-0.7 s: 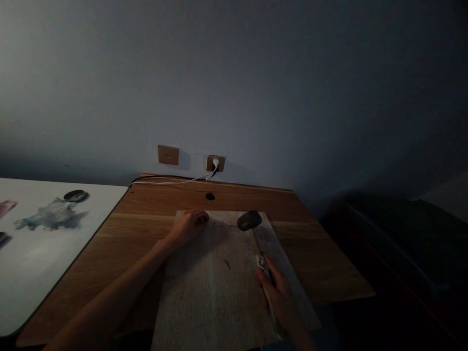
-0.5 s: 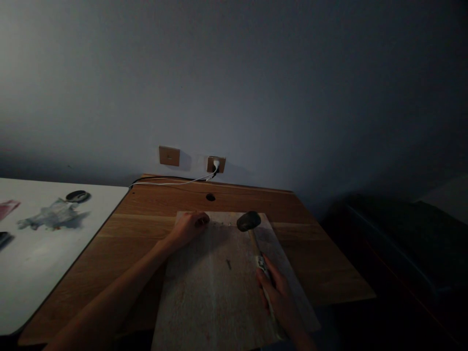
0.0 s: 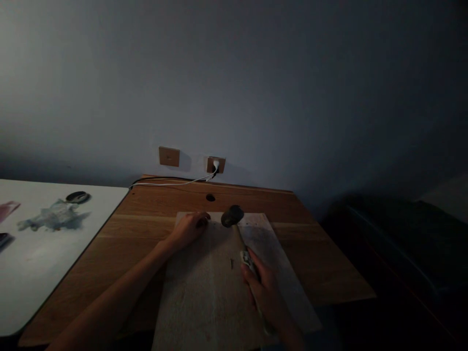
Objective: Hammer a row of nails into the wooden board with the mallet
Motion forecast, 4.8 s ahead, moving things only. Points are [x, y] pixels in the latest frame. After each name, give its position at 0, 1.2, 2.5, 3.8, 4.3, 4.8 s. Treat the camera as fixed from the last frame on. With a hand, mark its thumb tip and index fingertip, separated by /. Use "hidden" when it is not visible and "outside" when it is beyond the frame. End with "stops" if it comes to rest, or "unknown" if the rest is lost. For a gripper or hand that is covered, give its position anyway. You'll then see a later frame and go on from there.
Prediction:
black rubber mallet with wooden handle: [244, 249] [254, 248] [238, 251] [220, 248] [254, 275] [253, 278]
left hand: [202, 227]/[210, 221] [235, 269]/[234, 275] [197, 224]/[206, 223] [192, 228]/[203, 214] [198, 225]/[203, 215] [182, 280]/[192, 252]
right hand: [242, 263]/[241, 250] [251, 259]/[250, 250] [239, 266]/[238, 251] [222, 263]/[220, 248] [254, 294]/[250, 281] [285, 312]/[277, 289]

